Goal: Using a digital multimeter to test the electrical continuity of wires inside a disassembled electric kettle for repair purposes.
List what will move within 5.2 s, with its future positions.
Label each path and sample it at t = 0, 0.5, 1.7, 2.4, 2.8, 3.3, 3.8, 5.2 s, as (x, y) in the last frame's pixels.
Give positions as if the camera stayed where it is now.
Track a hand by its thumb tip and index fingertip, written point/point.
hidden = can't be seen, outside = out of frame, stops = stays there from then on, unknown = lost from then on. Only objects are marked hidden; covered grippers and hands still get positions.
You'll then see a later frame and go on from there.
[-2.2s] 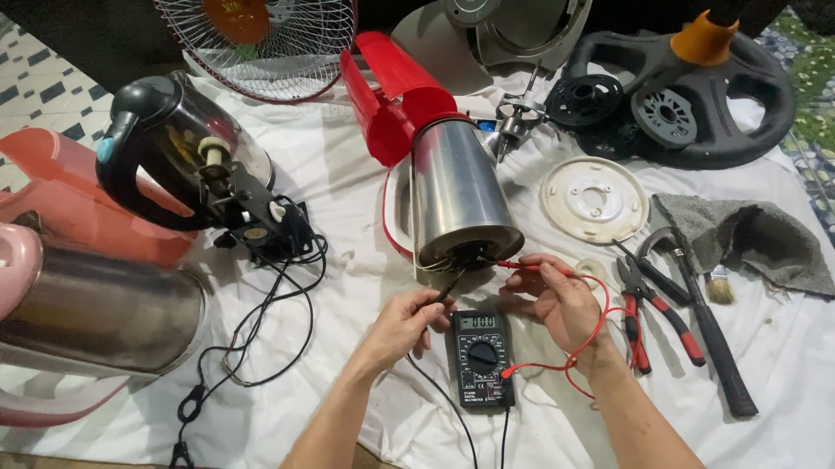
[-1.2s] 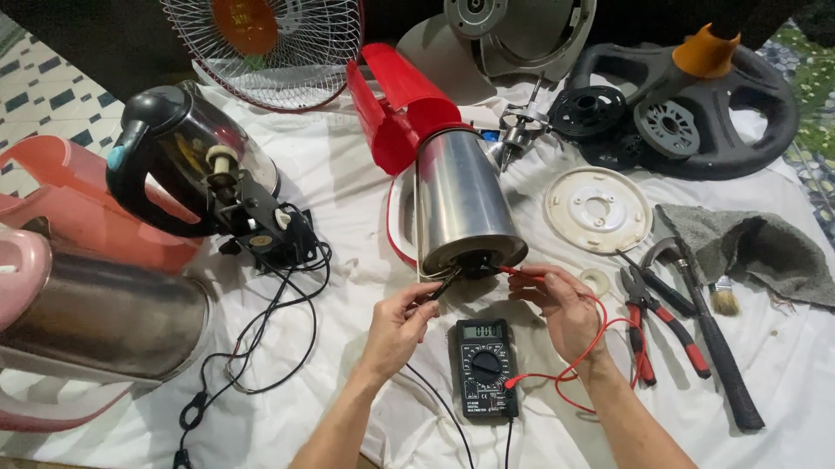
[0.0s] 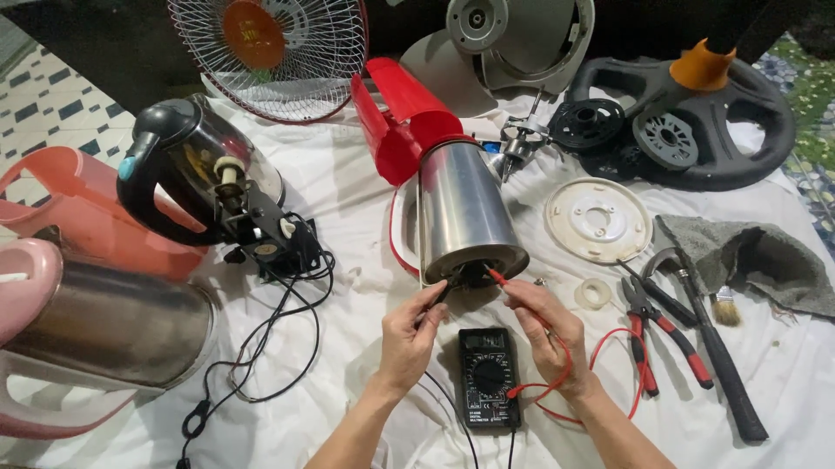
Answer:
red multimeter probe: (510, 288) (523, 285) (518, 294) (516, 294) (520, 299) (515, 296) (513, 295) (506, 307)
black multimeter probe: (438, 296) (432, 295) (442, 302) (441, 303) (442, 304) (440, 302) (446, 302) (448, 311)
left hand: (442, 308)/(443, 283) (437, 305)/(436, 281) (443, 314)/(447, 291) (443, 314)/(447, 291) (443, 314)/(446, 292) (440, 314)/(447, 294) (443, 315)/(449, 295) (449, 317)/(458, 301)
right hand: (521, 310)/(507, 290) (530, 304)/(516, 281) (523, 308)/(510, 291) (525, 310)/(510, 293) (532, 312)/(514, 299) (523, 314)/(513, 295) (528, 314)/(513, 297) (508, 316)/(494, 303)

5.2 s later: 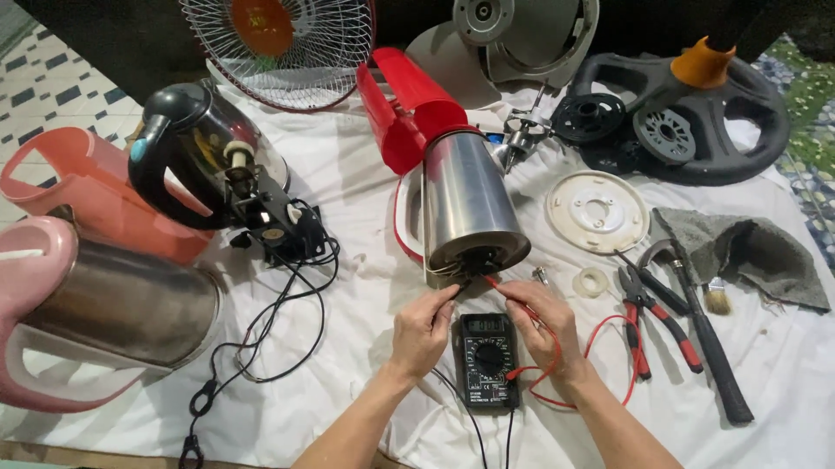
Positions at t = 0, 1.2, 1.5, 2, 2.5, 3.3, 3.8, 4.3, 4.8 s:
red multimeter probe: (506, 292) (507, 294) (510, 287) (523, 287) (520, 284) (536, 271) stops
right hand: (508, 300)/(496, 288) (512, 305)/(501, 295) (517, 300)/(505, 288) (527, 299)/(523, 287) (520, 292)/(514, 279) (536, 275)/(532, 266) (541, 274)/(534, 268) (532, 279)/(530, 266) (535, 279)/(533, 268)

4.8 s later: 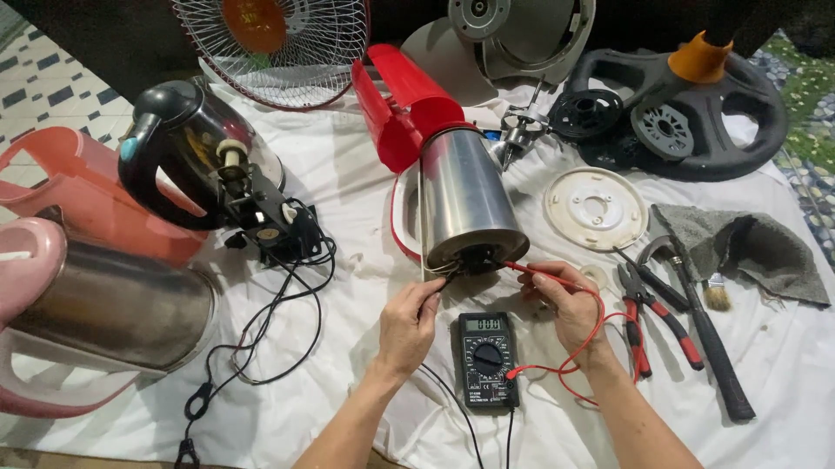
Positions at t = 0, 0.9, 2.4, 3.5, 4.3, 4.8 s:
black multimeter probe: (438, 285) (440, 284) (443, 284) (457, 279) stops
left hand: (437, 293)/(446, 282) (435, 296)/(443, 280) (444, 296)/(447, 279) (459, 292)/(462, 272) (455, 290)/(457, 271) (460, 285)/(466, 268)
right hand: (534, 277)/(532, 266) (544, 277)/(530, 268) (533, 277)/(522, 266) (534, 286)/(520, 274) (537, 289)/(521, 279) (523, 277)/(513, 263)

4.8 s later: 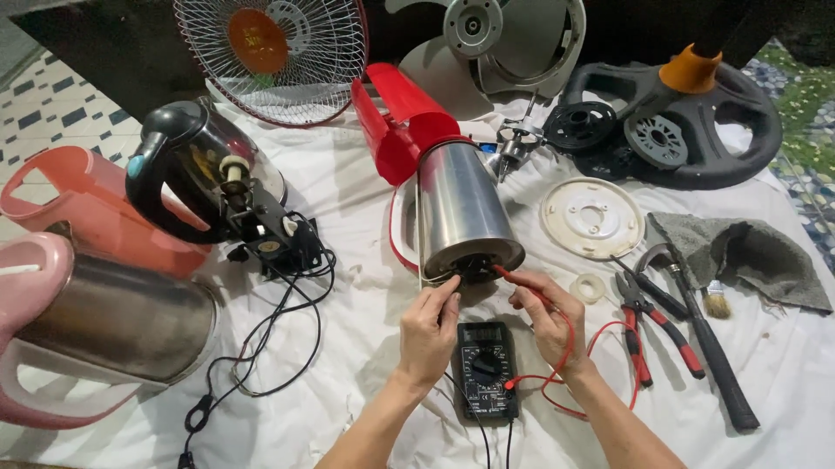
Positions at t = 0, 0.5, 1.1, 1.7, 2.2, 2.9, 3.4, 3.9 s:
red multimeter probe: (519, 281) (521, 282) (523, 289) (520, 301) (510, 295) (502, 291) (511, 292) (509, 293)
black multimeter probe: (451, 288) (452, 287) (446, 304) (444, 310) (442, 302) stops
left hand: (456, 295)/(461, 277) (452, 302)/(454, 283) (442, 317)/(449, 302) (446, 314)/(451, 300) (444, 309)/(447, 297) stops
right hand: (517, 286)/(508, 272) (529, 292)/(516, 283) (531, 296)/(517, 289) (518, 303)/(506, 296) stops

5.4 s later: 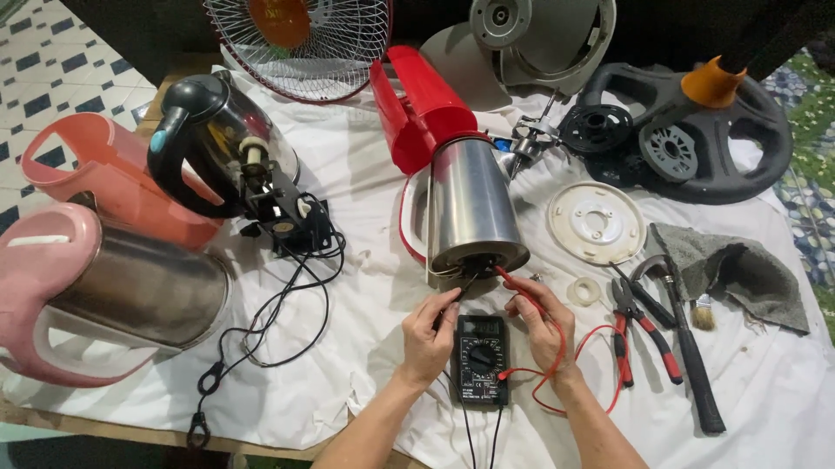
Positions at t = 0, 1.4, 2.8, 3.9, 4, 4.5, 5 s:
left hand: (454, 304)/(460, 291) (461, 285)/(467, 273) (455, 287)/(462, 276) (456, 289)/(462, 276) (455, 289)/(461, 276) (446, 296)/(454, 285) (444, 295)/(452, 285)
right hand: (517, 297)/(511, 277) (520, 294)/(513, 277) (512, 291)/(504, 275) (525, 292)/(518, 279) (527, 292)/(517, 279) (530, 297)/(517, 288) (530, 298)/(518, 293)

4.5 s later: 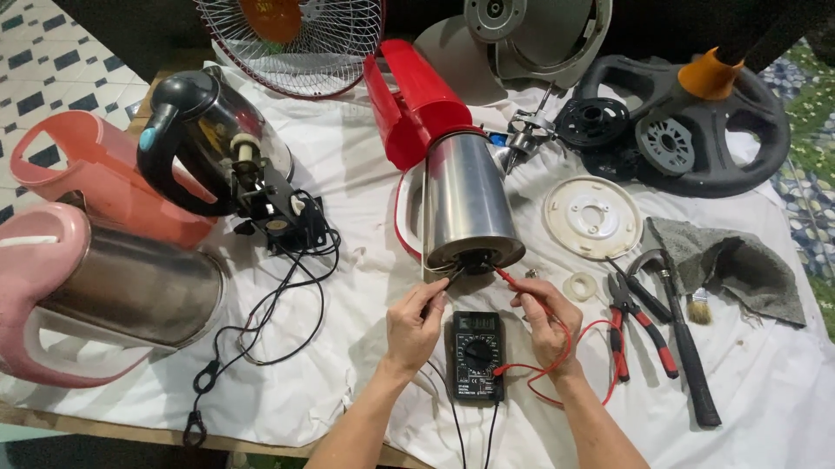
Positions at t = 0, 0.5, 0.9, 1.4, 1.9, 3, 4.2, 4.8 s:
red multimeter probe: (518, 284) (519, 287) (520, 290) (569, 302) (573, 321) stops
black multimeter probe: (445, 284) (443, 287) (443, 288) (422, 311) (415, 315) stops
black-handled screwdriver: (643, 292) (643, 292) (643, 292) (643, 292) (643, 292) (565, 309) (549, 298) (516, 299)
left hand: (442, 292)/(450, 281) (440, 291)/(448, 281) (439, 294)/(447, 284) (420, 317)/(429, 307) (403, 323)/(408, 302) (454, 263)/(437, 224) (512, 294)/(513, 287) (489, 293)/(498, 283)
right hand: (526, 292)/(514, 284) (526, 293)/(514, 289) (526, 294)/(514, 290) (564, 314)/(562, 301) (631, 331)/(623, 317) (567, 324)/(571, 303) (521, 290)/(521, 295) (498, 291)/(499, 289)

